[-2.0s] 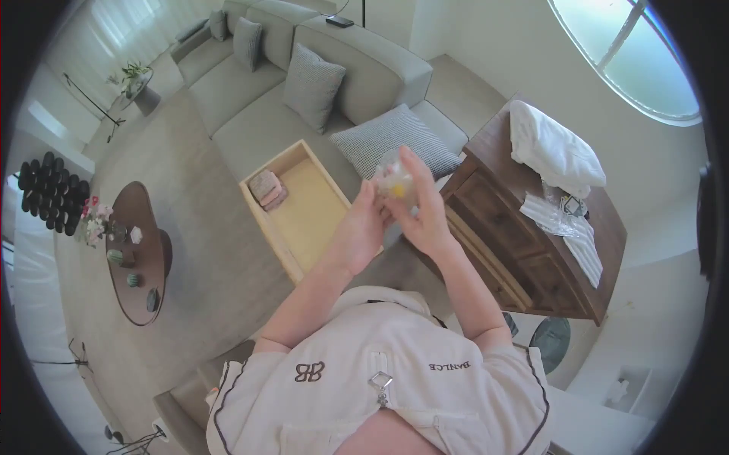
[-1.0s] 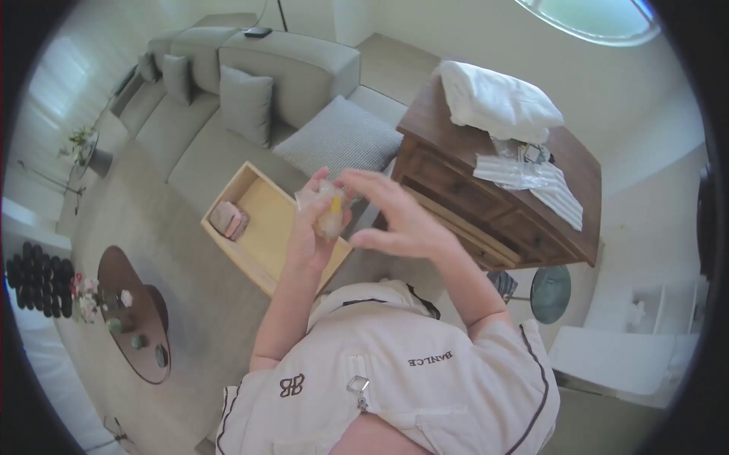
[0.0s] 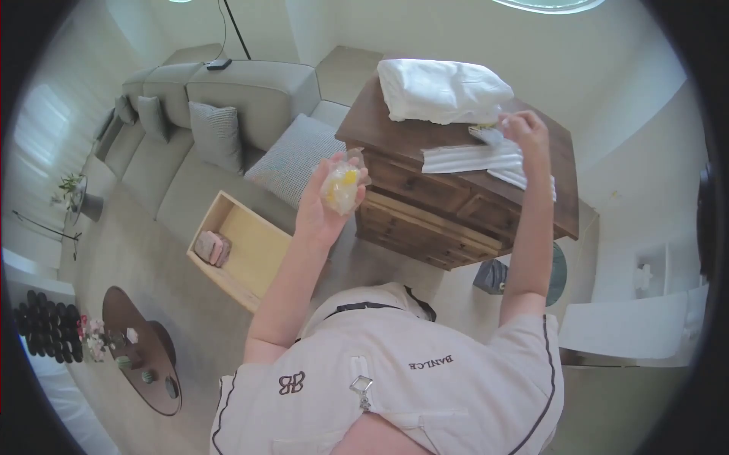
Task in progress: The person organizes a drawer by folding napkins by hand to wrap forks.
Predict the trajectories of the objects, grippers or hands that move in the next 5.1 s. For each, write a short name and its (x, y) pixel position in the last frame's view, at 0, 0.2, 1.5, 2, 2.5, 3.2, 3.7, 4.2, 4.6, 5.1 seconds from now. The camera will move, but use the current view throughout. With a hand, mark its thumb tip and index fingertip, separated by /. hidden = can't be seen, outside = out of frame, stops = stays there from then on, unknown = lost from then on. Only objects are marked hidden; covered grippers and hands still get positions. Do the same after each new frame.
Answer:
crumpled clear and yellow plastic wrappers: (342, 185) (350, 181) (316, 202) (331, 195) (316, 210) (311, 207) (286, 246) (257, 252) (249, 245) (236, 216)
small clear plastic bag: (492, 132) (521, 117) (305, 193) (316, 190) hidden hidden hidden hidden hidden hidden
left hand: (329, 158)/(342, 156) (337, 152)/(353, 151) (277, 177)/(320, 167) (274, 175)/(283, 155) (297, 169)/(334, 160) (290, 186)/(313, 182) (262, 228)/(284, 226) (251, 248)/(254, 243) (235, 235)/(244, 238) (218, 222)/(228, 225)
right hand: (507, 122)/(506, 124) (548, 108)/(544, 111) (305, 221)/(295, 183) (322, 202)/(313, 170) (310, 215)/(301, 192) (301, 225)/(299, 185) (272, 249)/(263, 230) (260, 265)/(256, 239) (288, 259)/(293, 252) (325, 238)/(329, 233)

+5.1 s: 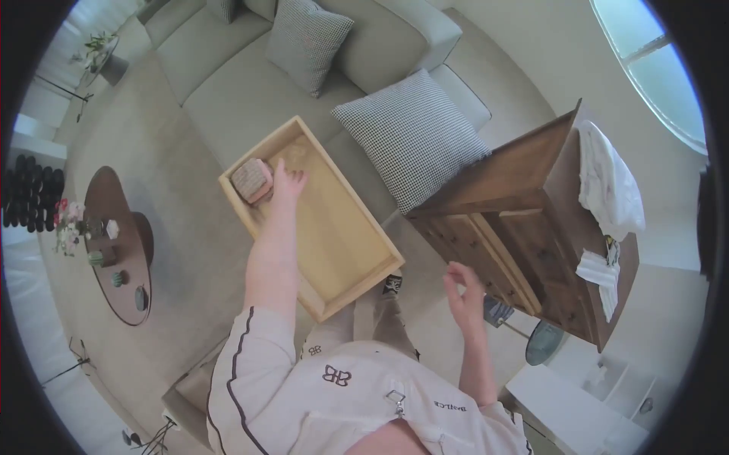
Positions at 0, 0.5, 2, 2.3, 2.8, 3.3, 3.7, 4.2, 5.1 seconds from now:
long white air cushion strip: (595, 270) (595, 270) (572, 287) (566, 278) (565, 301) (544, 288) (540, 285) (530, 283) (503, 278)
bunch of green and white cards: (613, 251) (613, 251) (601, 259) (623, 262) (592, 278) (565, 259) (559, 256) (549, 254) (517, 251)
small dark round piece: hidden hidden (631, 276) (631, 276) (631, 276) (624, 261) stops
left hand: (278, 156)/(287, 164) (352, 211)/(357, 211) (594, 274)/(592, 267) (586, 267)/(585, 258) (596, 292)/(589, 285) (569, 274)/(564, 257) (563, 269)/(557, 254) (550, 267)/(542, 254) (516, 263)/(501, 248)
right hand: (449, 275)/(449, 266) (595, 306)/(596, 301) (607, 280)/(620, 263) (624, 280)/(621, 278) (605, 298)/(603, 302) (625, 262)/(622, 265) (620, 266)/(618, 253) (620, 255)/(621, 256) (625, 268)/(630, 267)

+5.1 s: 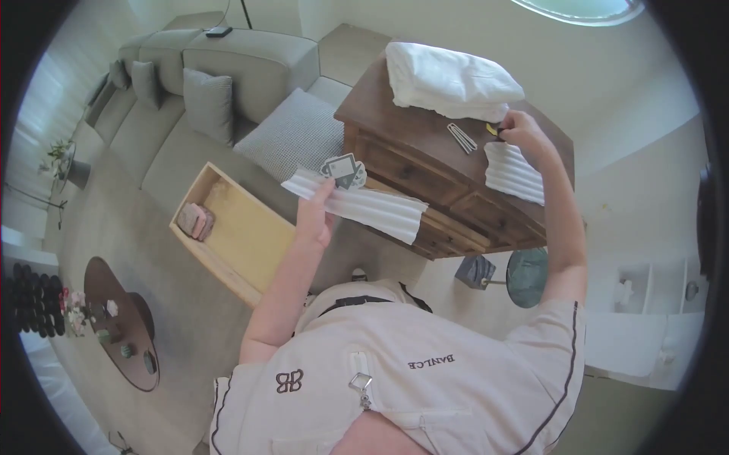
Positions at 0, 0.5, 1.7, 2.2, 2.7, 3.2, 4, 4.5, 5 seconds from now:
long white air cushion strip: (359, 205) (359, 208) (231, 280) (221, 275) (244, 264) (232, 276) (258, 216) (286, 213) (219, 219)
short white air cushion piece: (513, 173) (513, 173) (513, 173) (513, 173) (513, 173) (513, 173) (514, 176) (378, 172) (236, 225)
bunch of green and white cards: (344, 172) (346, 175) (216, 273) (210, 262) (254, 240) (287, 242) stops
small dark round piece: (500, 131) (502, 131) (274, 244) (285, 250) hidden hidden hidden hidden hidden
small yellow piece: (491, 129) (494, 132) (280, 233) (292, 242) hidden hidden hidden hidden hidden
left hand: (333, 178)/(325, 175) (334, 181)/(327, 176) (207, 279)/(207, 283) (199, 269)/(199, 270) (231, 248)/(236, 247) (219, 256)/(224, 255) (249, 209)/(251, 206) (284, 210)/(294, 209) (264, 251)/(275, 230)
right hand: (512, 135)/(514, 130) (509, 137)/(508, 136) (271, 239)/(277, 235) (291, 250)/(296, 247) (251, 243)/(254, 244) (253, 255)/(250, 270) (492, 206)/(502, 183) (376, 196)/(375, 200) (255, 236)/(247, 233)

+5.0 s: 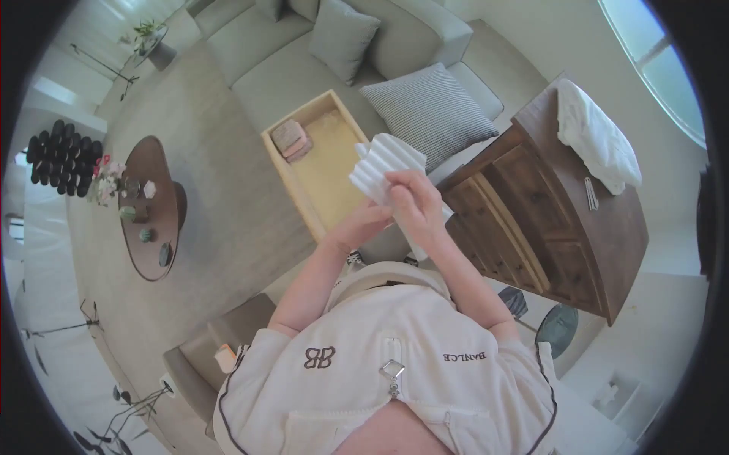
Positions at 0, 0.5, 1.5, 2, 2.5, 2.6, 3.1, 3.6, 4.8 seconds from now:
long white air cushion strip: (363, 152) (363, 196) (360, 216) (361, 212) (352, 209) stops
short white air cushion piece: (386, 168) (333, 187) (343, 211) (341, 208) (358, 201) stops
bunch of thin black and white strips: (591, 193) (591, 193) (588, 193) (585, 186) (404, 187) (385, 192) hidden hidden hidden
light wooden drawer: (327, 167) (327, 167) (327, 167) (327, 167) (327, 167) (327, 167) (327, 167) (334, 174) (349, 181)
left hand: (402, 208)/(414, 191) (339, 190)/(334, 185) (332, 209)/(329, 214) (346, 216)/(343, 216) (361, 228)/(355, 225) (349, 224)/(345, 226) (318, 203)/(321, 201) (289, 199)/(285, 201) (271, 156)/(272, 157)
right hand: (399, 189)/(388, 182) (502, 188)/(486, 188) (591, 202)/(589, 198) (588, 196)/(588, 193) (414, 189)/(411, 188) (394, 195)/(391, 193) (376, 203)/(375, 194) (346, 241)/(351, 252) (370, 251)/(374, 255)

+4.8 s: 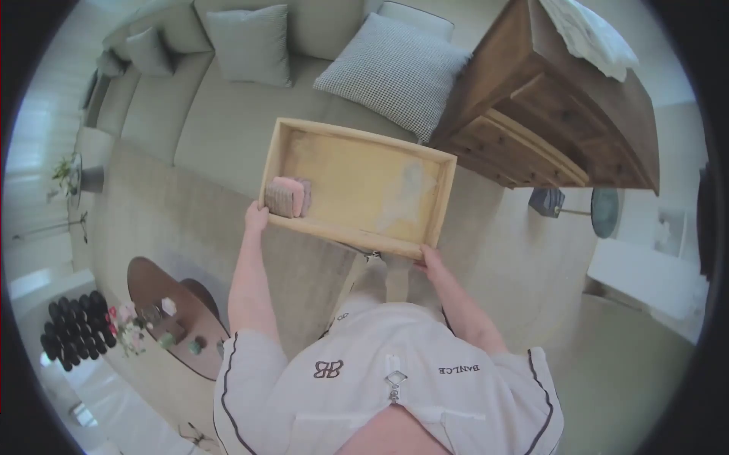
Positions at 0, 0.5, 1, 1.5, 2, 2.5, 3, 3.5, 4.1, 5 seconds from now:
light wooden drawer: (358, 185) (365, 187) (408, 221) (433, 275) (435, 291) (439, 285) (439, 280) (437, 291) (441, 282) (455, 263)
left hand: (264, 210)/(264, 208) (265, 216)/(265, 212) (256, 231)/(258, 228) (219, 293)/(236, 276) (207, 316)/(226, 293) (215, 295)/(234, 268) (222, 293)/(241, 268) (213, 297)/(231, 276) (212, 283)/(230, 253) (221, 257)/(240, 233)
right hand: (419, 244)/(423, 244) (432, 252)/(437, 248) (476, 333)/(475, 331) (503, 408)/(498, 396) (522, 411)/(520, 397) (519, 409)/(516, 395) (523, 398)/(520, 386) (521, 406)/(521, 393) (523, 398)/(521, 385) (549, 370)/(542, 360)

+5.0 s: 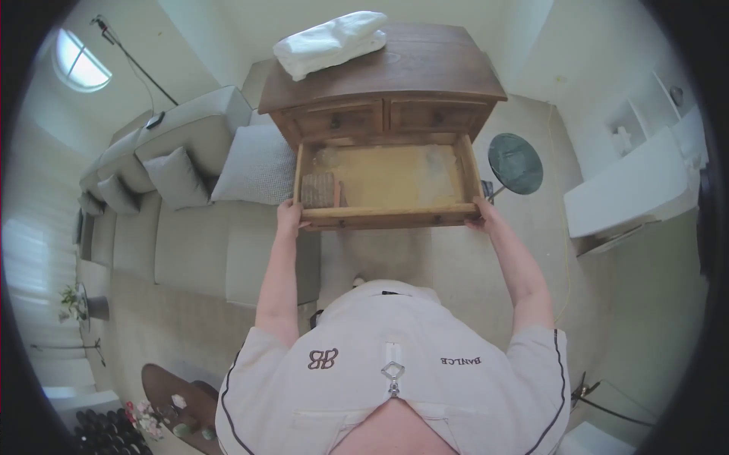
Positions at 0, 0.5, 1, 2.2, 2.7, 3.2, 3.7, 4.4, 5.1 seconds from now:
light wooden drawer: (387, 180) (387, 172) (390, 168) (388, 161) (386, 160) (386, 157) stops
folded brown striped cloth: (318, 190) (318, 190) (318, 190) (321, 149) (320, 149) (320, 149) (324, 148) (367, 147) (357, 143)
left hand: (299, 206)/(302, 201) (304, 191)/(299, 188) (302, 175)/(299, 178) (337, 149)/(332, 150) (323, 161)/(323, 169) (326, 169)/(323, 161) (324, 161)/(323, 165) (330, 160)/(331, 163) (319, 170)/(323, 171)
right hand: (471, 196)/(474, 204) (472, 173)/(475, 182) (467, 165)/(470, 173) (453, 153)/(454, 157) (451, 148)/(453, 154) (355, 150)/(353, 153) (335, 152)/(345, 152) (376, 147)/(382, 152) (399, 147)/(398, 145)

